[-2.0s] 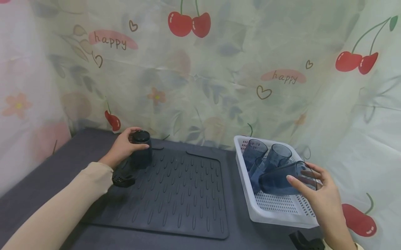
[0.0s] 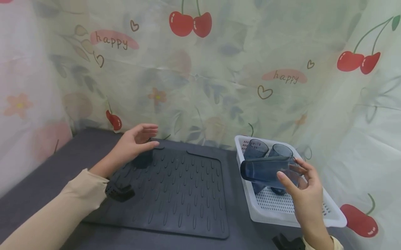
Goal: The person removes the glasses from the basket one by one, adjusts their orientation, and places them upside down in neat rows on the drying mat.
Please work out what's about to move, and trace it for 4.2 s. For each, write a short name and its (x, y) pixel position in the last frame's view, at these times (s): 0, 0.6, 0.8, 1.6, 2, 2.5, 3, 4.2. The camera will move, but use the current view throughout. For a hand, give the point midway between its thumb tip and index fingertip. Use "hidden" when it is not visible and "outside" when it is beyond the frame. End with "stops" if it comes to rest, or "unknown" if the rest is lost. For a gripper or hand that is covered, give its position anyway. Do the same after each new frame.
translucent blue glass: (269, 171) (261, 171) (257, 172) (242, 172) (234, 174) (224, 177) (220, 180) (215, 175)
left hand: (160, 134) (170, 140) (174, 143) (191, 158) (197, 165) (202, 172) (203, 177) (200, 171)
right hand: (283, 162) (274, 165) (270, 165) (254, 165) (247, 166) (237, 169) (235, 170) (233, 169)

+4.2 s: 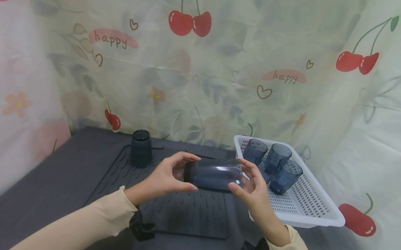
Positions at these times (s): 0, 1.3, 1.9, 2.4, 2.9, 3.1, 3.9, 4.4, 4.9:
translucent blue glass: (214, 175) (188, 173) (182, 169) (180, 165) (179, 152) (180, 148) (180, 146) (180, 150) (180, 153)
left hand: (199, 171) (193, 154) (188, 151) (186, 147) (187, 136) (187, 131) (187, 130) (187, 136) (186, 139)
right hand: (232, 169) (212, 193) (208, 209) stops

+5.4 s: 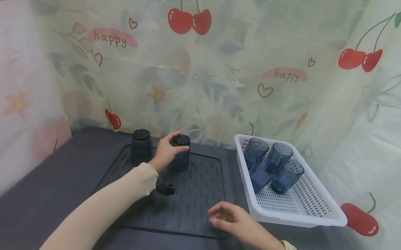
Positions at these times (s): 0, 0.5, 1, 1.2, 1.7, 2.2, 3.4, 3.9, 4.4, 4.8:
right hand: (210, 212) (208, 213) (208, 213) (208, 213) (209, 211) (213, 204) (246, 171) (269, 155) (287, 145) (294, 143)

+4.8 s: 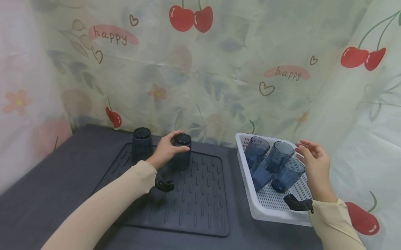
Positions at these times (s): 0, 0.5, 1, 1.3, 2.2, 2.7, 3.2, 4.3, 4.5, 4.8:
right hand: (295, 142) (293, 144) (290, 147) (290, 149) (286, 155) (286, 157) (286, 159) (286, 164) (285, 165) (286, 167)

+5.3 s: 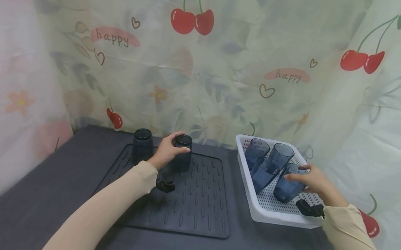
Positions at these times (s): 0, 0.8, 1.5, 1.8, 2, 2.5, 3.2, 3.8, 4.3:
translucent blue glass: (291, 183) (300, 177) (304, 172) (305, 169) (308, 169) (313, 167) (312, 163) (303, 159) (286, 157)
left hand: (189, 140) (189, 140) (189, 140) (189, 139) (188, 138) (183, 134) (175, 136) (176, 138) (177, 141)
right hand: (290, 169) (305, 165) (313, 163) (313, 161) (315, 161) (321, 159) (322, 156) (313, 153) (295, 151)

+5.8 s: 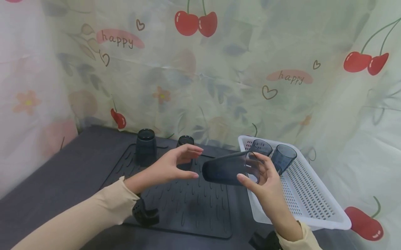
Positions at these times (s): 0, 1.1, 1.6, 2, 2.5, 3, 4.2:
translucent blue glass: (232, 169) (221, 173) (220, 173) (219, 173) (217, 173) (215, 171) (192, 164)
left hand: (201, 161) (208, 171) (208, 171) (207, 172) (203, 167) (200, 154) (195, 145)
right hand: (243, 162) (234, 166) (234, 166) (234, 168) (233, 170) (223, 179) (213, 211)

